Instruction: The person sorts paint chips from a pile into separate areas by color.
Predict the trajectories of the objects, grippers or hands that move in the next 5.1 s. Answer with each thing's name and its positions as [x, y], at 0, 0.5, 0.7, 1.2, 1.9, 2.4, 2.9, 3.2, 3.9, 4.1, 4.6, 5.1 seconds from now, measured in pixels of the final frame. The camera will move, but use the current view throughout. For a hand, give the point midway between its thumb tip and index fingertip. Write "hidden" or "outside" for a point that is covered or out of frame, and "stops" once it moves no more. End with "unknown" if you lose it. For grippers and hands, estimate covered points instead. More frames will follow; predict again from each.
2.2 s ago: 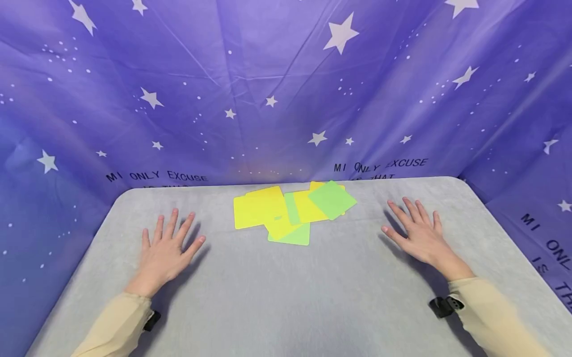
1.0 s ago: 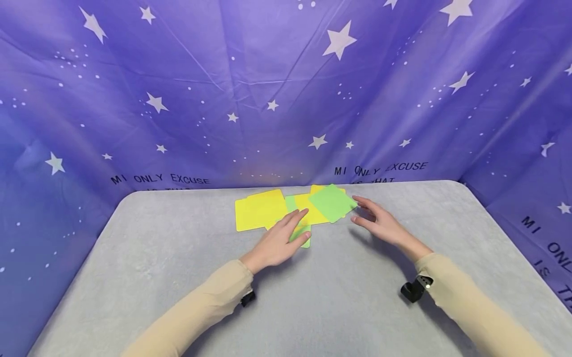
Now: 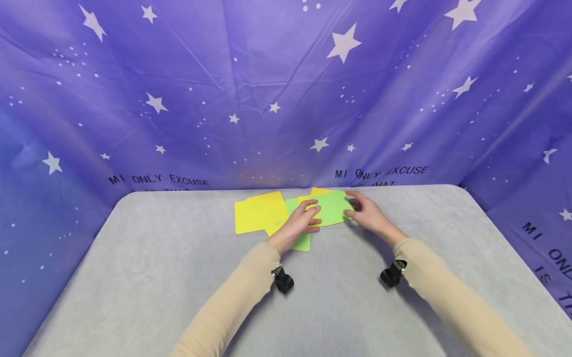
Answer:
green square paint chip: [332, 208] [334, 213] [331, 214] [327, 220] [318, 235] [311, 246] [293, 255] [277, 258] [247, 263] [244, 264] [230, 273] [225, 276]
left hand: [323, 205] [316, 209] [314, 210] [309, 220] [301, 233] [292, 244] [272, 254] [256, 256] [224, 267] [220, 268] [207, 276] [204, 278]
right hand: [351, 202] [356, 210] [355, 213] [350, 220] [342, 234] [334, 248] [315, 256] [299, 261] [269, 266] [264, 267] [250, 276] [245, 279]

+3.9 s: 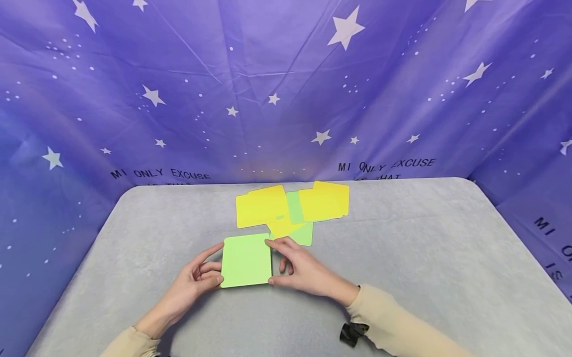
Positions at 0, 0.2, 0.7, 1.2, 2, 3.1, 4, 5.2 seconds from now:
green square paint chip: [246, 261] [243, 262] [229, 271] [224, 274] [219, 283] stops
left hand: [224, 262] [220, 263] [208, 271] [205, 274] [212, 264] [286, 241] [307, 208] [307, 211]
right hand: [270, 262] [264, 263] [251, 272] [246, 275] [261, 268] [329, 231] [346, 203] [350, 209]

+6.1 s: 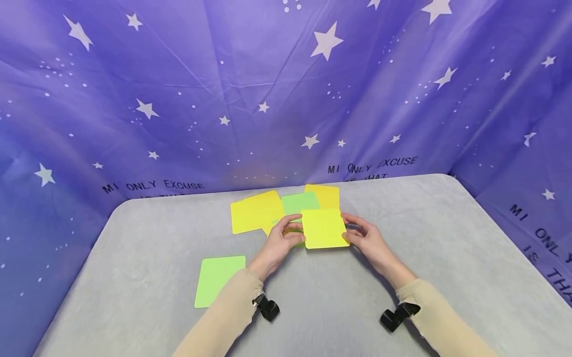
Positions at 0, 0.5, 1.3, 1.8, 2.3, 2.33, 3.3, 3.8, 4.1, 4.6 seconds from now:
yellow square paint chip: [325, 228] [331, 236] [341, 248] [345, 254] [349, 261] stops
left hand: [308, 228] [313, 238] [322, 249] [328, 256] [333, 263] [333, 263] [298, 241] [287, 226] [286, 220] [288, 219]
right hand: [347, 226] [353, 234] [364, 244] [367, 251] [371, 258] [371, 258] [370, 250] [360, 247] [350, 242] [340, 226]

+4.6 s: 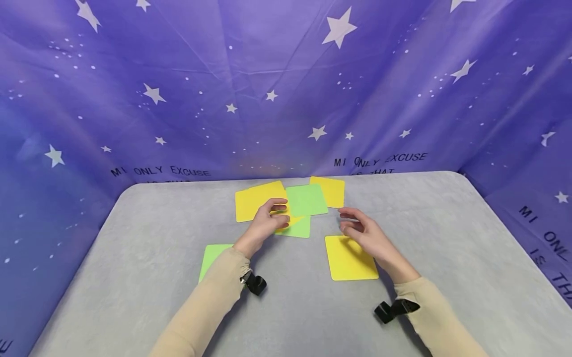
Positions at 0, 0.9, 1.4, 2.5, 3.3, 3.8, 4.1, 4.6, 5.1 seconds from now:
green square paint chip: [307, 200] [307, 200] [305, 200] [311, 219] [301, 231] [288, 239] [276, 245] [257, 248] [234, 256]
left hand: [292, 211] [297, 209] [291, 205] [293, 220] [284, 232] [269, 238] [258, 244] [238, 249] [214, 256]
right hand: [344, 220] [335, 204] [333, 201] [333, 222] [324, 231] [311, 241] [300, 245] [279, 248] [258, 255]

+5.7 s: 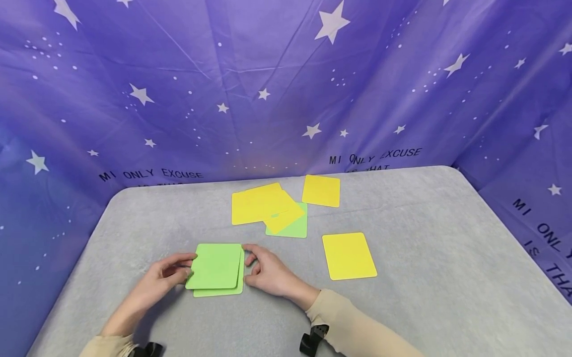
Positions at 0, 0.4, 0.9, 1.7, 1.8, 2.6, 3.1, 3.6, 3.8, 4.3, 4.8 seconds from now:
yellow square paint chip: [265, 201] [265, 201] [265, 201] [265, 201] [265, 201] [265, 201] [268, 202] [271, 207] [273, 209] [278, 219] [291, 226]
left hand: [196, 264] [188, 267] [189, 262] [221, 256] [226, 252] [248, 212] [253, 210] [252, 211] [252, 213] [261, 221] [273, 228]
right hand: [246, 264] [247, 265] [248, 265] [262, 247] [268, 241] [287, 208] [287, 203] [291, 206] [293, 207] [297, 216] [311, 225]

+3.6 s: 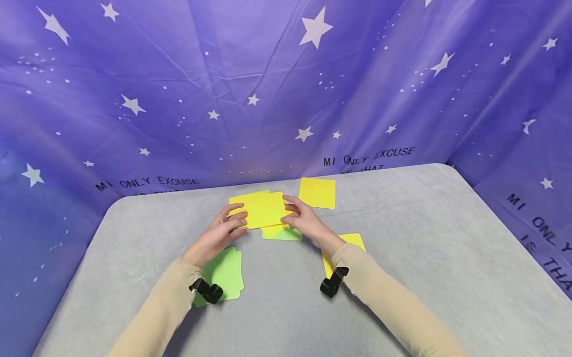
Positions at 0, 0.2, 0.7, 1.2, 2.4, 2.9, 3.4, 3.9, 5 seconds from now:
yellow square paint chip: [265, 210] [267, 213] [273, 223] [286, 228] [316, 239] [330, 245] [344, 250] [342, 256] [342, 258]
left hand: [247, 215] [247, 217] [256, 225] [268, 232] [297, 237] [311, 242] [324, 248] [321, 254] [253, 234]
right hand: [286, 209] [288, 210] [292, 219] [306, 227] [337, 235] [351, 238] [365, 243] [368, 249] [360, 247]

